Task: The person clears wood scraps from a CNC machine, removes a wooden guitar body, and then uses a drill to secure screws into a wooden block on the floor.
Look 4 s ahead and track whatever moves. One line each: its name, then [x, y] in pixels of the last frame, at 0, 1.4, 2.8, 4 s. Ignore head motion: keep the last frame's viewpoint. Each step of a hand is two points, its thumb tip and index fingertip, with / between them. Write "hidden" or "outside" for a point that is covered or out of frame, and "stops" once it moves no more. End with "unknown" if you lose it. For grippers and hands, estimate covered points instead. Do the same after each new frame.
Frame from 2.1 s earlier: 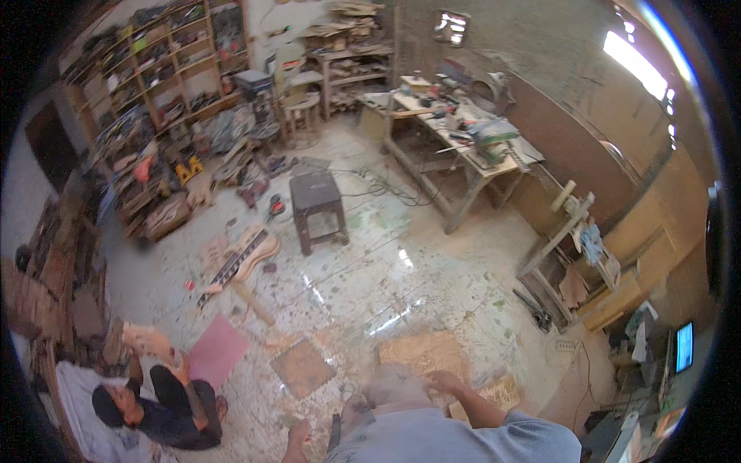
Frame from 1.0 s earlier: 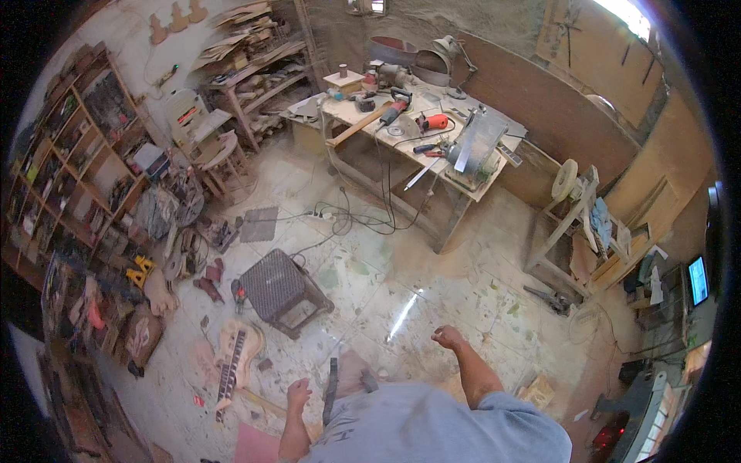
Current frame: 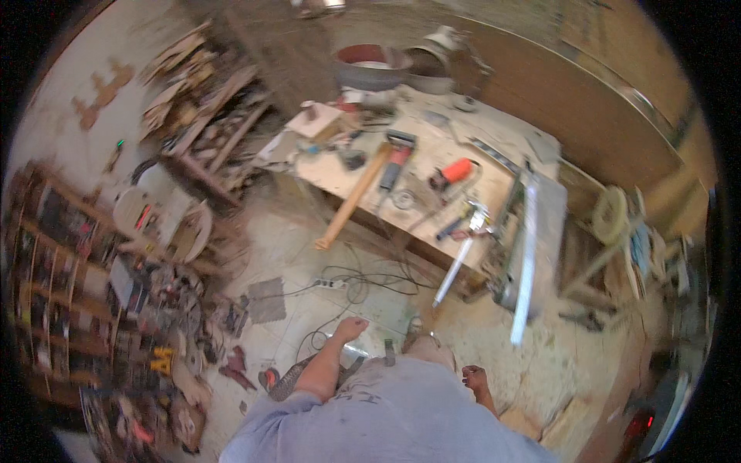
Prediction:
left hand: [370, 320]/[367, 323] [372, 415]/[370, 415] [466, 412]/[466, 414] outside
right hand: [465, 372]/[465, 372] [362, 298]/[365, 297] [313, 397]/[313, 393] [275, 458]/[279, 456]

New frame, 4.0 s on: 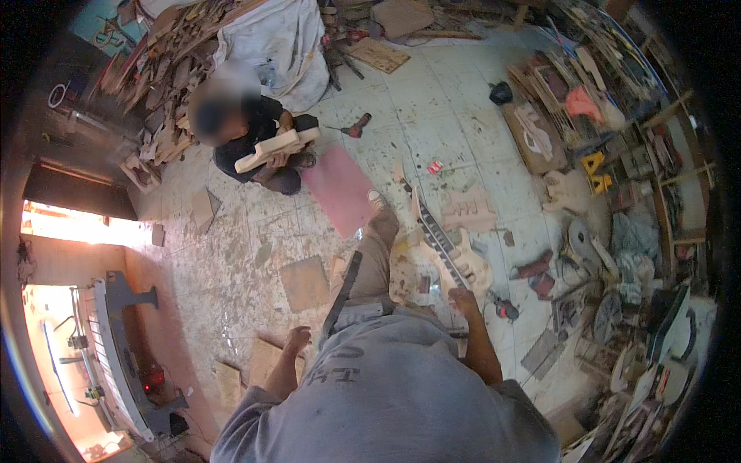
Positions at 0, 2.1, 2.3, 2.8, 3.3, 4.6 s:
red and black cordless drill: [357, 127] [359, 143] [359, 143] [369, 72] [299, 31] [156, 129]
left hand: [310, 334]/[314, 328] [396, 109]/[383, 115] [395, 107]/[382, 115] [376, 87]/[370, 90] [277, 34]/[294, 28] [146, 137]/[155, 134]
right hand: [451, 291]/[449, 290] [370, 133]/[362, 130] [366, 134]/[362, 131] [380, 60]/[379, 62] [314, 21]/[310, 24] [152, 121]/[150, 125]

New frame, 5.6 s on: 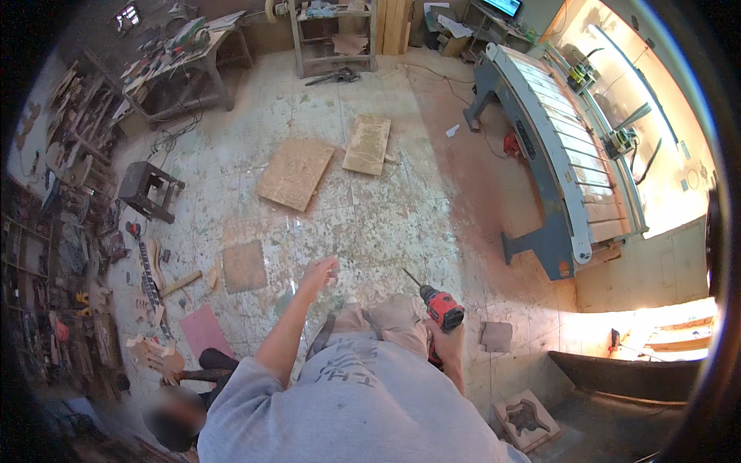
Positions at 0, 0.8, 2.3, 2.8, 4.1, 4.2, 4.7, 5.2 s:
red and black cordless drill: [442, 309] [447, 134] [377, 122] [371, 123] stops
left hand: [332, 258]/[335, 262] [395, 204]/[388, 204] [385, 157]/[379, 160] [377, 157]/[375, 159] stops
right hand: [431, 321]/[435, 317] [448, 142]/[451, 141] [378, 127]/[384, 127] [374, 128]/[378, 129] stops

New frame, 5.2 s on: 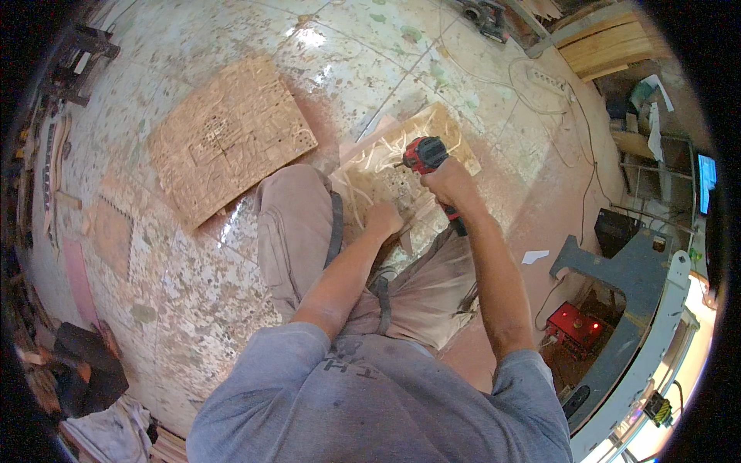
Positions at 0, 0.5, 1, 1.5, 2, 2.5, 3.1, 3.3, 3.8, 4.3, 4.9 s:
red and black cordless drill: [425, 156] [429, 156] [429, 154] [435, 161] [444, 171] [441, 173] [448, 171] [434, 167] [443, 170] stops
left hand: [394, 217]/[389, 214] [388, 182]/[386, 181] [390, 169]/[391, 165] [394, 166]/[392, 164] [396, 165]/[389, 161] [385, 154]/[387, 150] [388, 159]/[390, 157] [390, 164]/[392, 163] [401, 173]/[402, 167] stops
right hand: [428, 179]/[437, 178] [434, 180]/[441, 183] [433, 181]/[443, 178] [435, 187]/[446, 184] [438, 195]/[450, 192] [440, 195]/[449, 198] [442, 192]/[451, 194] [436, 189]/[447, 187] [444, 194]/[453, 192] stops

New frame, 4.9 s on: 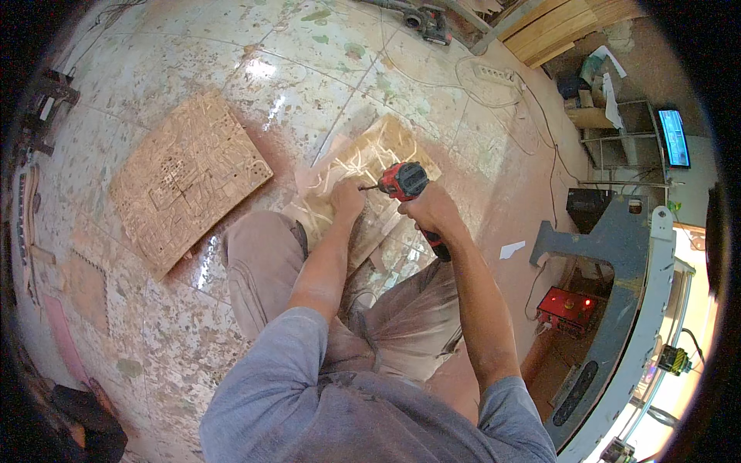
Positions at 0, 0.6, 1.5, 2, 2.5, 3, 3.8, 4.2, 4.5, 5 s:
red and black cordless drill: [403, 182] [411, 203] [406, 199] [404, 197] [407, 199] [406, 198] [413, 196] [413, 191] stops
small dark screw: [361, 189] [361, 188] [347, 183] [353, 186] [359, 190] [357, 190] [362, 189] [370, 189] stops
right hand: [406, 210]/[416, 202] [409, 227]/[420, 223] [404, 221]/[413, 216] [402, 220]/[411, 218] [404, 221]/[412, 218] [403, 221]/[410, 218] [409, 219]/[415, 209] [410, 214]/[416, 207] [405, 213]/[412, 207] [412, 212]/[419, 207]

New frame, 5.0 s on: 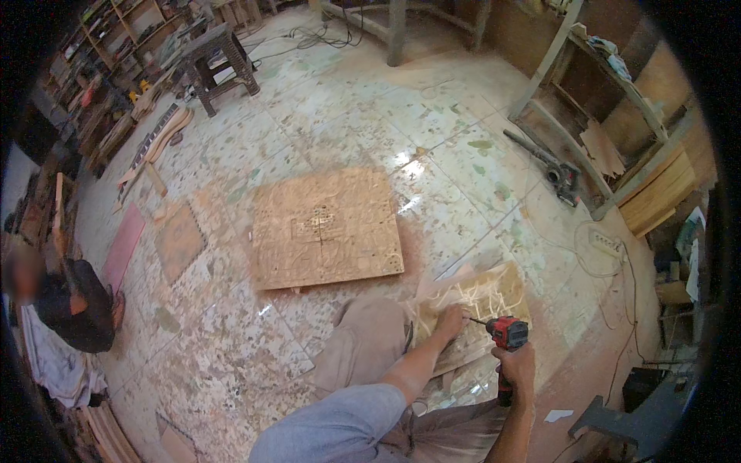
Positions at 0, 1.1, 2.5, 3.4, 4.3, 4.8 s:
small dark screw: [470, 318] [463, 318] [456, 307] stops
left hand: [467, 319]/[468, 317] [464, 322]/[455, 315] [456, 309]/[462, 301] [456, 306]/[456, 302] stops

